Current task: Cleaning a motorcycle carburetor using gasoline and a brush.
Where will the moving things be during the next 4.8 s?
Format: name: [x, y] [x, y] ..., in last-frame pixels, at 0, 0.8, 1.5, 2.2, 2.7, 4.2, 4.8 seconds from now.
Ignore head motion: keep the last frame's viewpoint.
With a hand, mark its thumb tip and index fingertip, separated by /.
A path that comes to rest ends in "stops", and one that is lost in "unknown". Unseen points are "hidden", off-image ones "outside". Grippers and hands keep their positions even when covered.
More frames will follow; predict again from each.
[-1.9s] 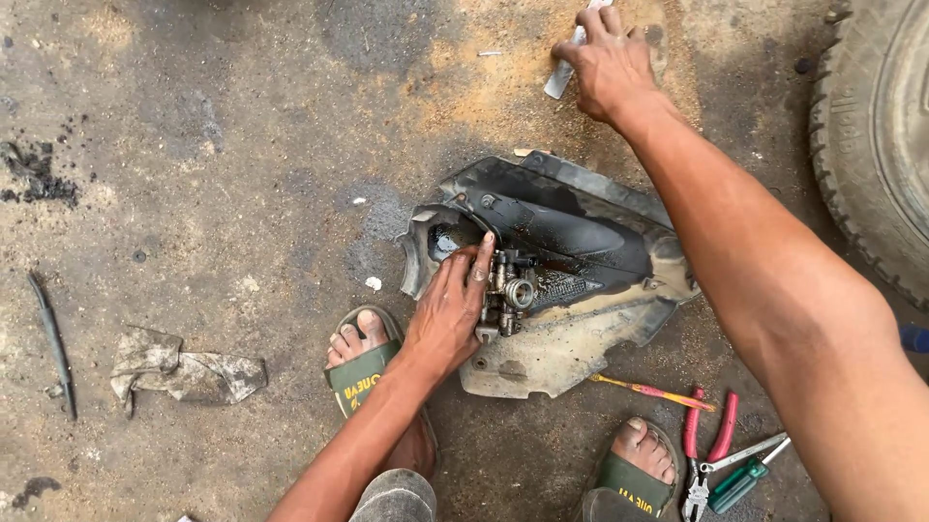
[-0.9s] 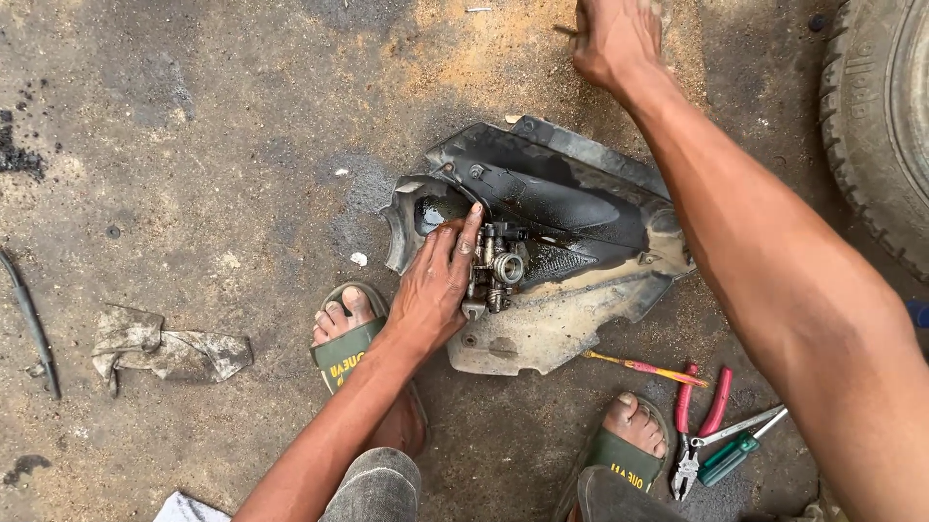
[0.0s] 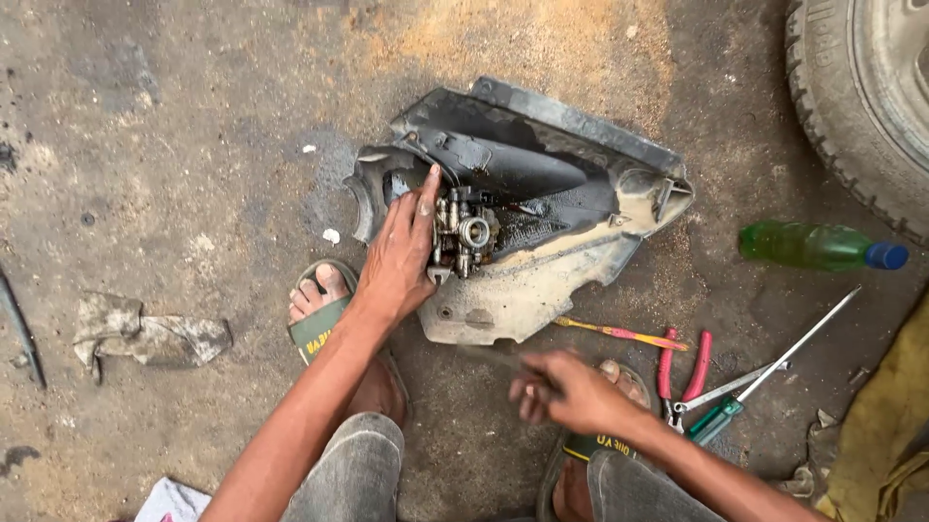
flat metal blade: [501, 361] [528, 252] [503, 277] [504, 269] [504, 262] [493, 255] [482, 264]
right hand: [539, 384]/[514, 372] [545, 261]/[517, 239] [527, 285]/[508, 263] [527, 282]/[510, 262] [519, 282]/[507, 258] [512, 277]/[496, 254] [494, 287]/[489, 278]

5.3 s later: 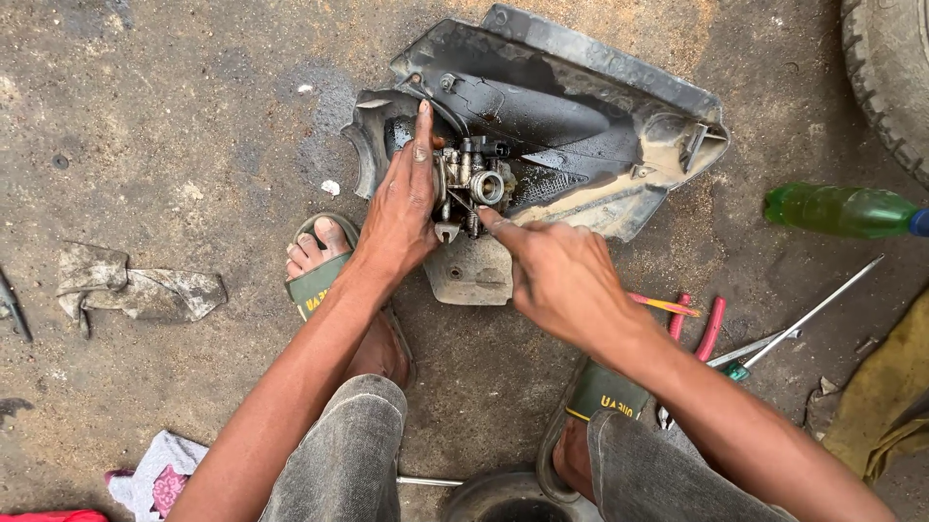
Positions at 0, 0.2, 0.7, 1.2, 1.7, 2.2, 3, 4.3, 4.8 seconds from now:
metal carburetor: [472, 186] [471, 185] [469, 179] [475, 178] [475, 179] [481, 187] [494, 185] [502, 184] [498, 174]
flat metal blade: [483, 220] [482, 228] [480, 229] [488, 218] [501, 224] [526, 216] [526, 225] [533, 218] [535, 228]
left hand: [425, 213]/[417, 107] [428, 211]/[418, 106] [423, 211]/[415, 105] [430, 218]/[413, 104] [447, 220]/[412, 107] [445, 219]/[429, 105] [457, 225]/[469, 112] [464, 217]/[481, 111] [466, 224]/[472, 103]
right hand: [531, 267]/[484, 213] [509, 280]/[483, 226] [492, 273]/[482, 222] [520, 267]/[492, 206] [526, 237]/[510, 196] [567, 250]/[538, 209] [563, 260]/[538, 222] [580, 262]/[551, 225] [567, 255]/[557, 231]

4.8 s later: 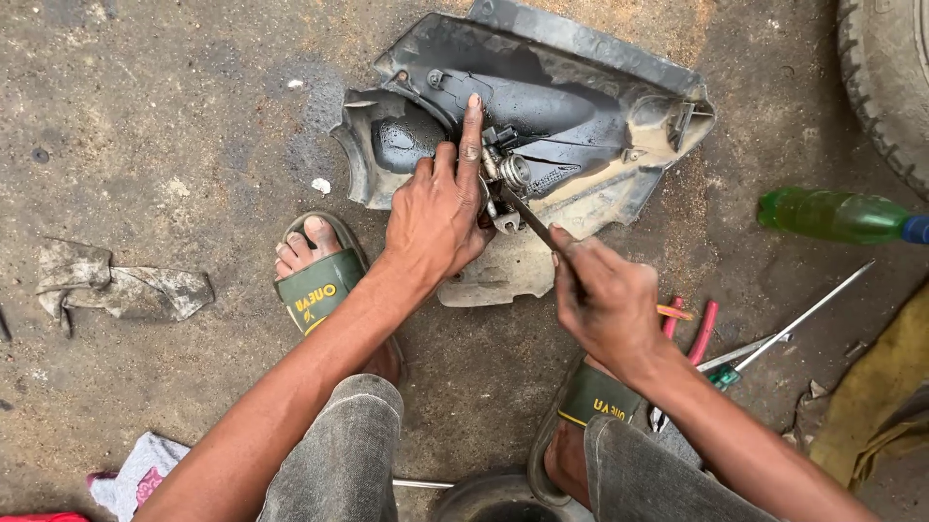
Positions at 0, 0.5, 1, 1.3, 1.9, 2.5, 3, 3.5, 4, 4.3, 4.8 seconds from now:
metal carburetor: [498, 174] [496, 170] [495, 167] [494, 167] [462, 106] [301, 89] [413, 140] [418, 151] [447, 125] [438, 43] outside
flat metal blade: [536, 226] [531, 208] [528, 220] [520, 225] [618, 175] [590, 184] [498, 204] [474, 201] [524, 141] [517, 77] [563, 53]
left hand: [466, 225]/[473, 103] [496, 218]/[454, 95] [496, 217]/[448, 97] [500, 220]/[445, 99] [434, 154]/[402, 19] [292, 90]/[211, 45] [420, 176]/[349, 109] [423, 187]/[362, 105] [416, 163]/[395, 33] [379, 81]/outside [407, 55]/outside
right hand: [568, 253]/[557, 229] [551, 245]/[548, 210] [536, 245]/[533, 212] [532, 248]/[532, 222] [617, 218]/[628, 185] [613, 222]/[621, 187] [543, 253]/[529, 206] [511, 249]/[505, 204] [581, 175]/[559, 149] [586, 106]/[575, 76] [613, 103]/[593, 31]

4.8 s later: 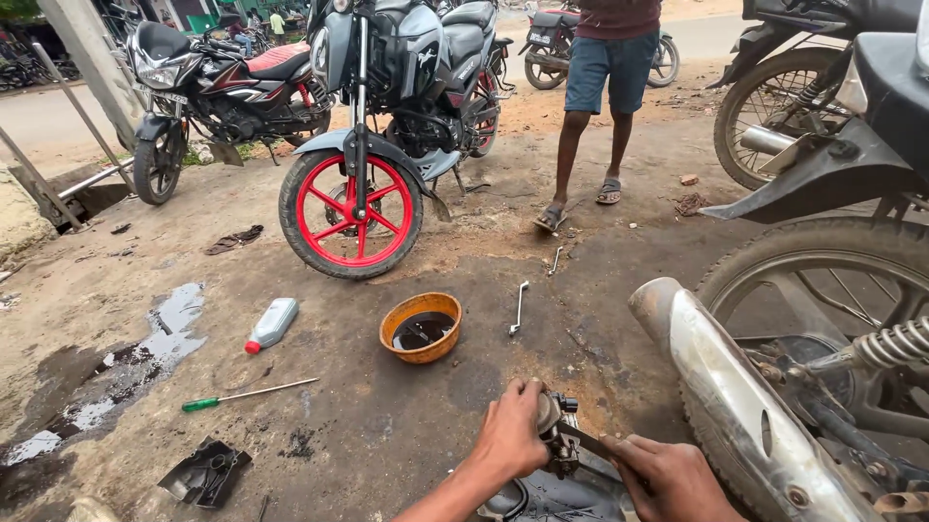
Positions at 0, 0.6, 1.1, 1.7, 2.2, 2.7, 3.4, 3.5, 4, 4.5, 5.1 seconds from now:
metal carburetor: [556, 429] [557, 420] [575, 489] [571, 520] outside [553, 487] [562, 456] [564, 459] [569, 479] [576, 471] [581, 464]
flat metal blade: [592, 444] [613, 422] [613, 469] [618, 491] [605, 507] [631, 454] [640, 454] [641, 459] [630, 466] [628, 479] [629, 479]
left hand: [539, 447]/[538, 393] [555, 434]/[542, 375] [563, 488]/[549, 449] [557, 511]/[554, 472] [558, 516]/[567, 461] [540, 460]/[545, 452] [533, 442]/[560, 451] [534, 447]/[563, 454] [525, 441]/[562, 438] [533, 438]/[569, 435] [539, 434]/[538, 428]
right hand: [616, 463]/[600, 436] [637, 435]/[627, 421] [635, 466]/[628, 454] [634, 509]/[620, 480] [636, 509]/[626, 494] [642, 475]/[645, 451] [656, 470]/[660, 448] [654, 474]/[659, 451] [649, 482]/[651, 454] [646, 497]/[665, 481] [651, 487]/[659, 478]

